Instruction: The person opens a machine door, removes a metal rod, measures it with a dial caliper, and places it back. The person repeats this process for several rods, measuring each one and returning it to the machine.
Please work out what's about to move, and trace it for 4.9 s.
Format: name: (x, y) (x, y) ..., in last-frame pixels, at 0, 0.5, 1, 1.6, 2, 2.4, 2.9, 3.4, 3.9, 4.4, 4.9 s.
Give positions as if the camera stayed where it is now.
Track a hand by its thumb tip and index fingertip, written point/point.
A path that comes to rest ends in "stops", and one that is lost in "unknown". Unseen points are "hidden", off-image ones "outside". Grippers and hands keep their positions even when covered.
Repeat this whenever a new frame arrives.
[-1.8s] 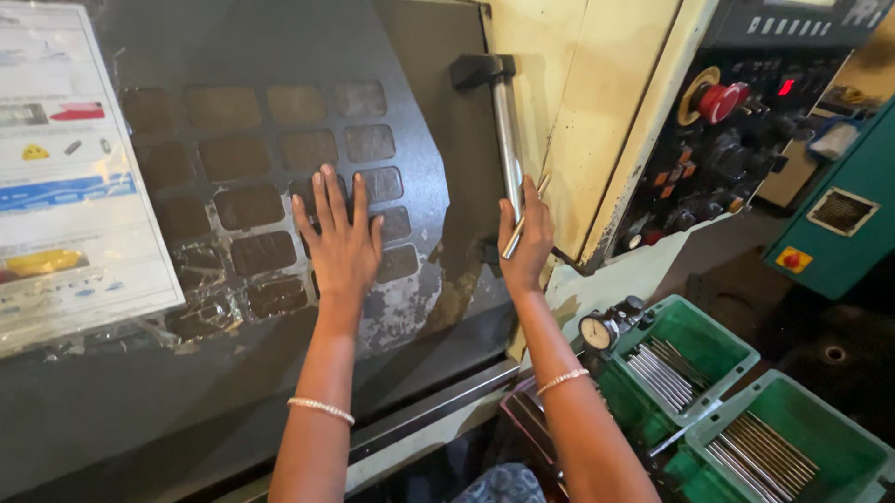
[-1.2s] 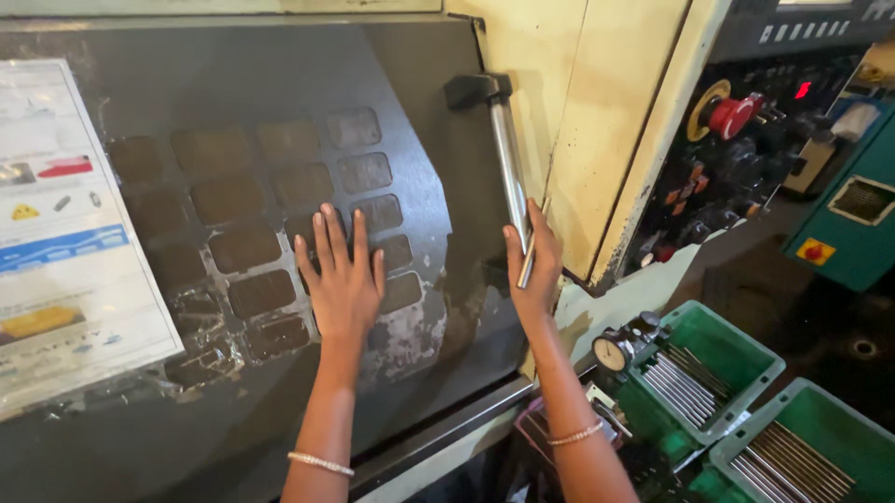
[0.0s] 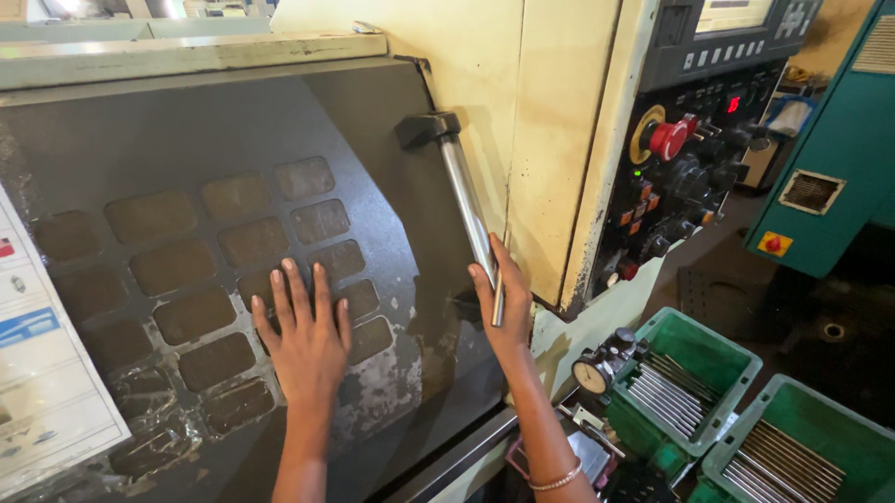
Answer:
gray sliding machine door with handle: (231, 310) (231, 310) (231, 313) outside outside outside outside outside (6, 398) (71, 368) (63, 354)
steel rod: (501, 279) (501, 286) (505, 292) (412, 380) (412, 406) (388, 412) outside (356, 482) (415, 392) (411, 377) (402, 388)
left hand: (340, 301)/(315, 267) (342, 305)/(316, 271) (488, 235)/(448, 217) (329, 286)/(304, 274) (243, 327)/(226, 305) (77, 392)/(49, 390) (15, 413)/outside (289, 288)/(262, 295) (339, 281)/(327, 278) (325, 279)/(314, 281) (329, 251)/(315, 250)
right hand: (475, 268)/(495, 238) (475, 270)/(495, 241) (499, 277)/(512, 256) (407, 361)/(405, 353) (409, 379)/(395, 388) (389, 384)/(373, 394) outside (335, 464)/(330, 439) (410, 373)/(402, 355) (405, 356)/(395, 341) (396, 365)/(390, 346)

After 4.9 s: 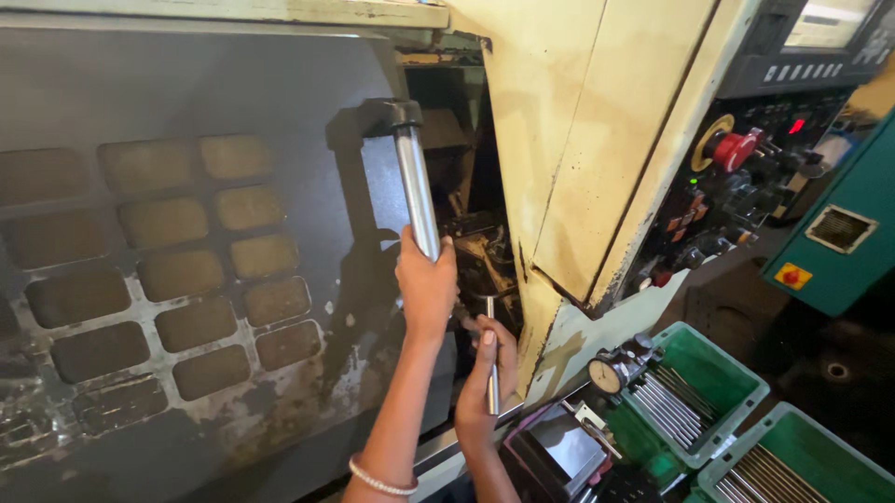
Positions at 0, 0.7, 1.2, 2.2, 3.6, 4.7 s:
gray sliding machine door with handle: (182, 286) (178, 286) (167, 282) outside outside outside
steel rod: (492, 356) (512, 390) (508, 429) (468, 438) (213, 328) (211, 322)
steel rod: hidden hidden hidden hidden (183, 298) (205, 295)
left hand: (446, 234)/(430, 231) (470, 230)/(446, 222) (471, 245)/(460, 248) (285, 298)/(274, 298) outside outside
right hand: (492, 336)/(482, 320) (511, 360)/(508, 337) (506, 398)/(505, 384) (472, 398)/(451, 412) (202, 286)/(199, 300) (210, 269)/(199, 290)

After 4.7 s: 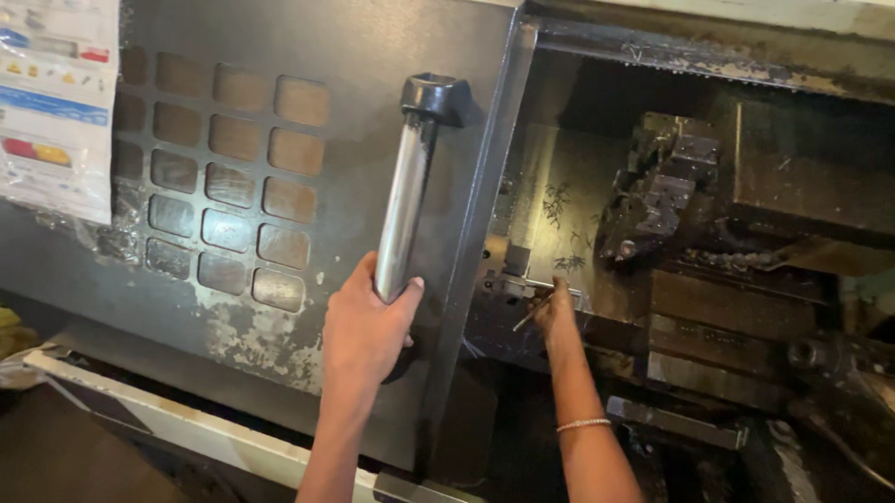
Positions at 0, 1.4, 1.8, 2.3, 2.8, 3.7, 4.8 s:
gray sliding machine door with handle: (238, 217) (234, 215) (233, 216) (232, 206) (220, 212) (303, 236) (551, 283)
steel rod: (533, 312) (532, 284) (533, 283) (517, 278) (521, 280) hidden hidden
steel rod: (538, 285) (554, 317) (552, 318) (537, 307) (525, 358) outside outside
left hand: (417, 280)/(392, 261) (409, 277)/(381, 262) (404, 278)/(382, 268) (401, 271)/(377, 253) (397, 276)/(372, 256) (487, 316)/(470, 315) outside
right hand: (554, 266)/(535, 278) (544, 287)/(547, 286) (545, 283)/(548, 285) (536, 265)/(531, 271) (542, 317)/(541, 323) outside outside

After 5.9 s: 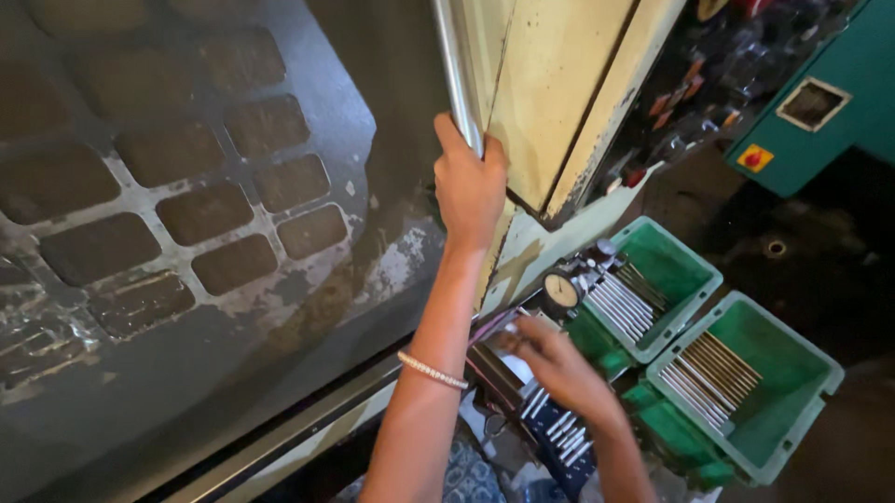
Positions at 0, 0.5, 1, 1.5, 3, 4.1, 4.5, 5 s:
steel rod: (515, 330) (530, 334) (527, 339) (529, 327) (545, 318) (499, 429) (494, 413) (475, 424)
left hand: (486, 135)/(460, 120) (477, 141)/(454, 125) (476, 141)/(452, 124) (477, 138)/(452, 120) (479, 141)/(450, 117) (434, 424)/(444, 447) (457, 424)/(470, 444) (452, 425)/(457, 440)
right hand: (520, 342)/(515, 336) (516, 349)/(518, 340) (515, 361)/(514, 344) (521, 346)/(521, 332) (543, 323)/(552, 316) (484, 437)/(491, 441) (506, 424)/(493, 425) (492, 440)/(490, 425)

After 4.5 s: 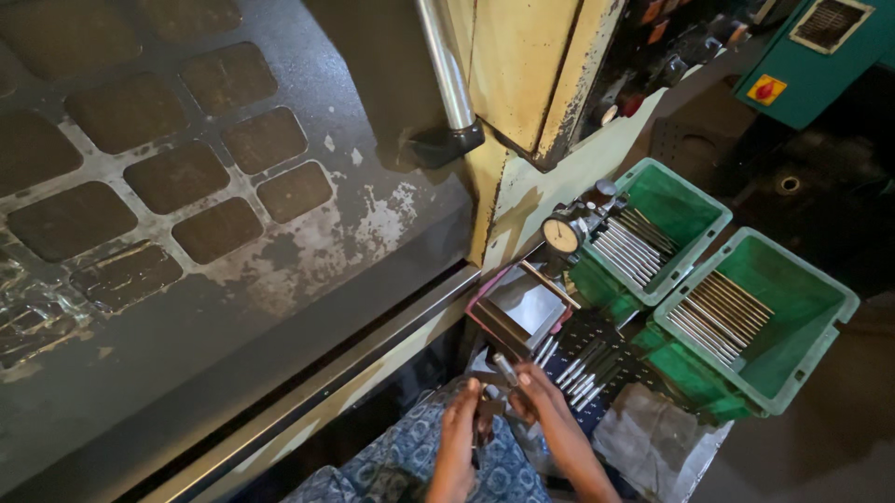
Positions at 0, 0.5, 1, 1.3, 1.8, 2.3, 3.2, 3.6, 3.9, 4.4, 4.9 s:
steel rod: (509, 373) (490, 385) (487, 383) (484, 388) (501, 400) (469, 435) (530, 365) (489, 380) (487, 381) (493, 389) (504, 363)
flat metal snap gauge: (484, 412) (478, 408) (474, 408) (470, 411) (485, 410) (449, 366) (505, 393) (481, 411) (476, 411) (490, 395) (482, 393)
left hand: (471, 386)/(486, 405) (466, 388)/(473, 401) (463, 382)/(472, 397) (463, 384)/(474, 394) (476, 383)/(487, 392) (439, 372)/(448, 370) (494, 377)/(508, 390) (474, 378)/(497, 397) (474, 372)/(482, 395) (479, 375)/(488, 391) (462, 377)/(482, 389)
right hand: (522, 383)/(509, 385) (508, 400)/(505, 385) (503, 402)/(502, 384) (508, 404)/(497, 396) (498, 417)/(496, 404) (468, 438)/(472, 409) (523, 374)/(519, 385) (509, 391)/(506, 384) (506, 393)/(498, 393) (488, 406)/(485, 392) (491, 379)/(492, 384)

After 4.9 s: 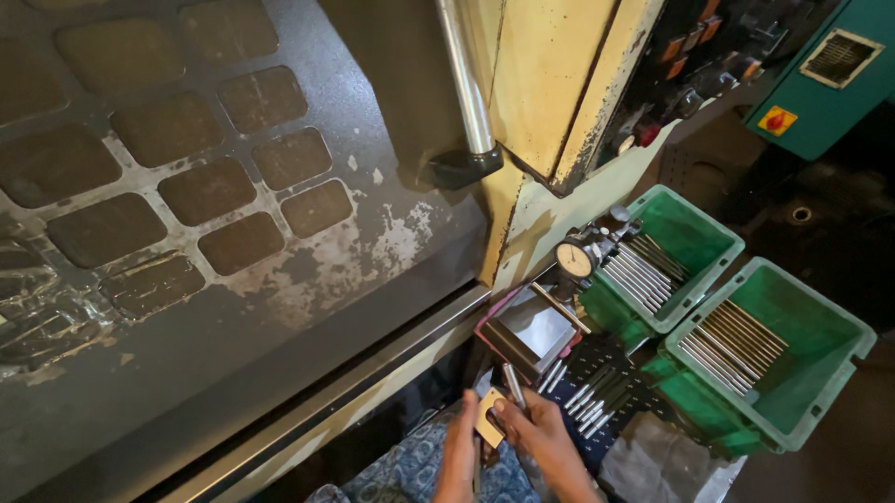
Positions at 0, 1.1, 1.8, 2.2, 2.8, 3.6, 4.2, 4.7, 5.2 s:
steel rod: (515, 388) (554, 346) (573, 294) (563, 316) (552, 320) (551, 300) (560, 300) stops
steel rod: (561, 309) (561, 309) (561, 309) (561, 309) (561, 309) (561, 309) (586, 300) (632, 272) (636, 279)
flat metal snap gauge: (491, 418) (501, 395) hidden hidden hidden hidden hidden hidden hidden
left hand: (471, 401)/(491, 414) (489, 383)/(491, 372) (487, 402)/(496, 402) (489, 405)/(497, 403) (487, 406)/(494, 405) (486, 404)/(496, 404) (479, 408)/(486, 404) (505, 411)/(512, 409) (558, 402)/(568, 402)
right hand: (501, 404)/(502, 410) (544, 357)/(557, 350) (569, 309)/(585, 294) (546, 330)/(551, 318) (538, 335)/(542, 326) (542, 307)/(550, 304) (574, 303)/(574, 300) (631, 272)/(637, 267) (621, 335)/(634, 349)

